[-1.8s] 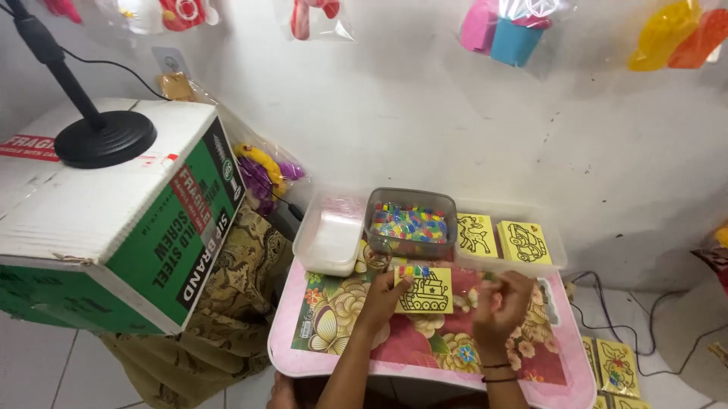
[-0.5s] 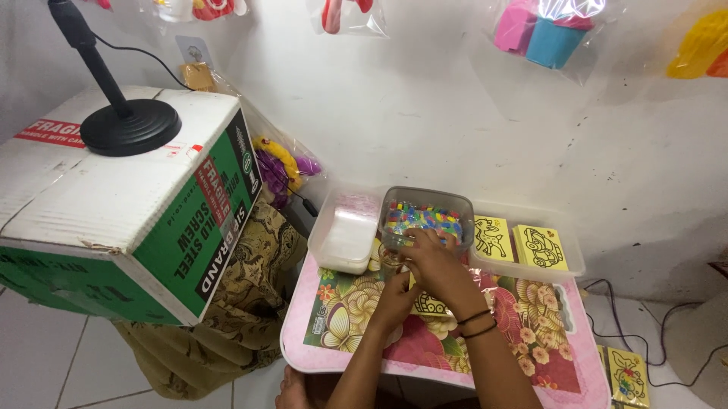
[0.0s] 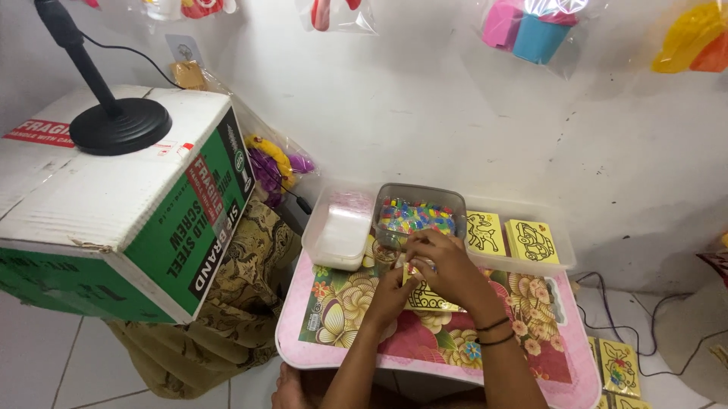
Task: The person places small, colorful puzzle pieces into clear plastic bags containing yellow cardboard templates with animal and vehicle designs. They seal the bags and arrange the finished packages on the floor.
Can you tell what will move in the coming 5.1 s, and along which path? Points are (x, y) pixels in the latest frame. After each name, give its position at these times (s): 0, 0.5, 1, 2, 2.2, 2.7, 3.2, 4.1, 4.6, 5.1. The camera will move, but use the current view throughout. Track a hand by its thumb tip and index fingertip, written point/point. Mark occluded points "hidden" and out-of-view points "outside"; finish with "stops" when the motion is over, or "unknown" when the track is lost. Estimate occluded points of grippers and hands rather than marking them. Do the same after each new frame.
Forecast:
clear bag with yellow tank card and colorful pieces: (428, 295) (432, 287) (435, 285) (432, 285) (435, 284) (434, 281) (435, 281) (436, 284) (436, 284) (439, 293)
small thin stick: (405, 267) (503, 270) (517, 285) (468, 293) hidden hidden hidden hidden hidden hidden
left hand: (417, 277)/(426, 281) (419, 275)/(427, 279) (416, 273)/(424, 279) (416, 272)/(422, 273) (432, 284)/(429, 275) (430, 284)/(424, 273) (429, 284)/(425, 272) (430, 284)/(426, 274) (431, 285)/(427, 275) (437, 294)/(432, 281)
right hand: (412, 264)/(409, 265) (503, 272)/(501, 267) (519, 289)/(519, 281) (459, 298)/(461, 288) (462, 294)/(463, 286) (479, 289)/(462, 285) (478, 290)/(462, 281) (470, 299)/(453, 289) (484, 289)/(460, 285) (489, 301)/(465, 291)

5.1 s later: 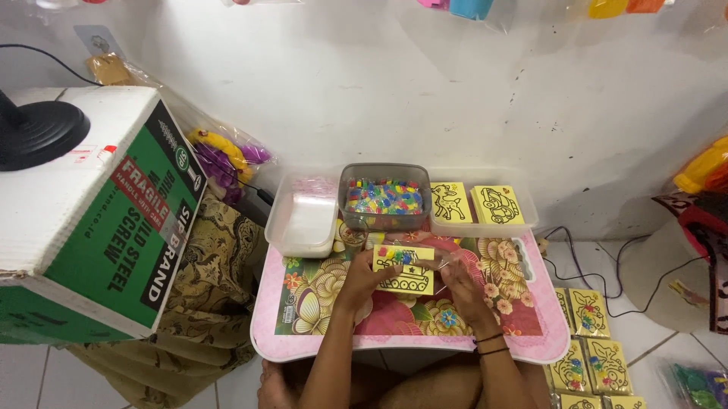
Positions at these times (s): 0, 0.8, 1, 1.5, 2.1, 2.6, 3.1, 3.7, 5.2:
clear bag with yellow tank card and colorful pieces: (405, 269) (406, 271) (404, 262) (422, 261) (424, 284) (420, 285) (423, 285) (419, 286) (423, 290)
left hand: (403, 270)/(398, 259) (405, 271)/(402, 260) (402, 264)/(398, 256) (388, 248)/(395, 277) (400, 261)/(399, 252) (399, 258)/(396, 243) (401, 261)/(403, 253) (398, 261)/(402, 255) (397, 259)/(404, 261)
right hand: (453, 270)/(430, 264) (462, 267)/(424, 255) (452, 269)/(448, 239) (456, 256)/(492, 230) (446, 262)/(470, 232) (441, 265)/(452, 238) (439, 265)/(443, 252) (438, 264)/(438, 258) (440, 266)/(438, 260)

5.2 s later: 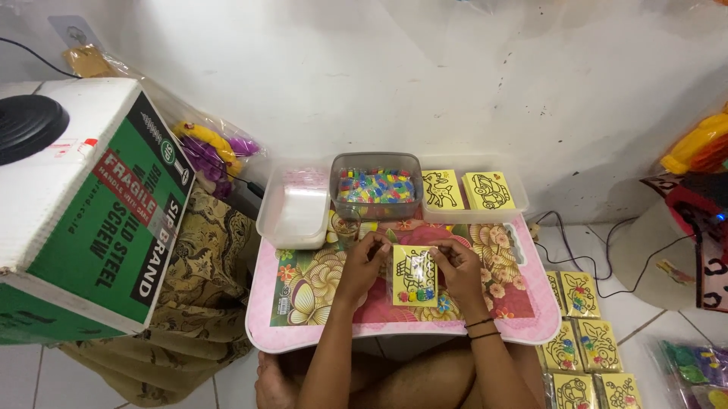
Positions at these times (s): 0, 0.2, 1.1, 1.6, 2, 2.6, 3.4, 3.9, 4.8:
left hand: (388, 245)/(395, 247) (387, 245)/(393, 244) (386, 248)/(395, 244) (383, 246)/(391, 242) (391, 247)/(392, 242) (392, 254)/(394, 255) (390, 253)/(392, 249) (403, 271)/(404, 262) (399, 262)/(400, 259)
right hand: (431, 251)/(429, 244) (433, 250)/(431, 243) (428, 252)/(429, 243) (429, 250)/(428, 246) (432, 251)/(427, 245) (422, 257)/(417, 251) (426, 254)/(425, 251) (425, 256)/(423, 256) (410, 274)/(406, 261)

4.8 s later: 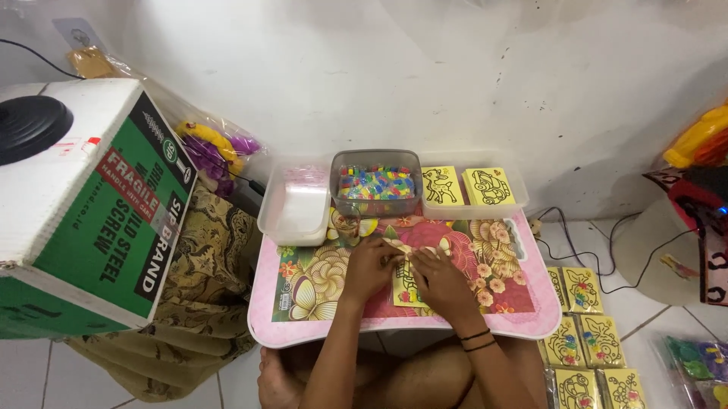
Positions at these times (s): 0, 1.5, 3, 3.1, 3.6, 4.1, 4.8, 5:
clear bag with yellow tank card and colorful pieces: (409, 281) (420, 278) (422, 277) (422, 276) (424, 274) stops
left hand: (401, 260)/(402, 257) (395, 248)/(395, 251) (398, 248)/(390, 261) (399, 247)/(389, 262) (399, 242)/(387, 262) (399, 249)/(397, 255) (393, 253)/(396, 260) (392, 255)/(396, 262)
right hand: (412, 272)/(407, 259) (438, 253)/(443, 233) (439, 256)/(435, 249) (437, 258)/(435, 249) (440, 257)/(441, 250) stops

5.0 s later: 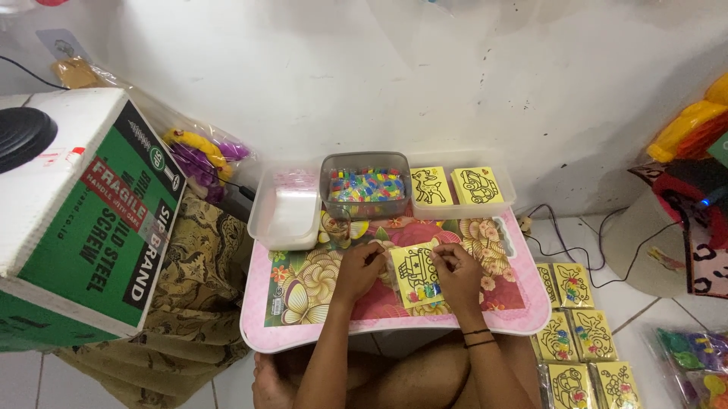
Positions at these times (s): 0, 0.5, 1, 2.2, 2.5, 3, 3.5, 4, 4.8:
clear bag with yellow tank card and colorful pieces: (417, 274) (422, 270) (422, 272) (634, 301) (645, 320) (648, 342) (659, 385) (634, 382) (634, 382)
right hand: (434, 255)/(433, 252) (440, 254)/(438, 250) (436, 270)/(433, 252) (668, 308)/(667, 290) (673, 321)/(675, 304) (674, 338)/(669, 321) (671, 368)/(675, 359) (580, 365)/(592, 349) (581, 360)/(587, 345)

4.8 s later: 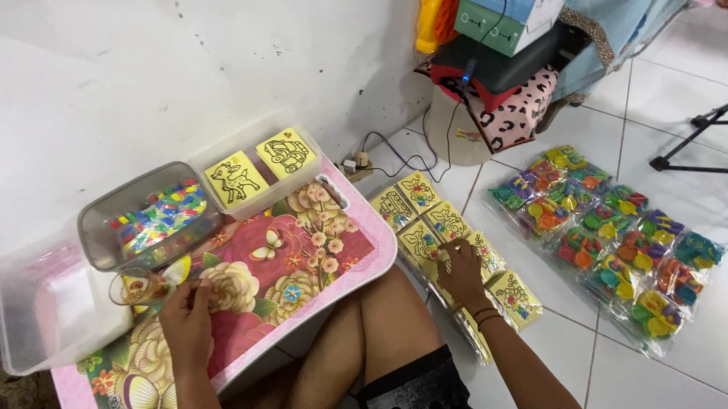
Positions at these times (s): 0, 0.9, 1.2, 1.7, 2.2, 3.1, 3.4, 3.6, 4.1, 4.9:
empty clear plastic bag: hidden hidden hidden hidden (87, 297) (158, 257) (216, 257) (230, 264) (219, 267) (205, 258)
left hand: (205, 282)/(214, 284) (188, 299)/(199, 302) (190, 298)/(199, 293) (60, 271)/(52, 267) (115, 316)/(94, 322) (146, 265)/(133, 270) (214, 274)/(217, 240) (229, 282)/(220, 267) (211, 277)/(184, 253) (199, 283)/(183, 259)
right hand: (441, 262)/(439, 247) (207, 288)/(193, 275) (209, 282)/(203, 265) (217, 268)/(220, 266) (219, 268)/(222, 268) (230, 242)/(221, 252) (229, 246)/(212, 240) (227, 245)/(218, 245) (234, 240)/(231, 238) (238, 222)/(238, 227)

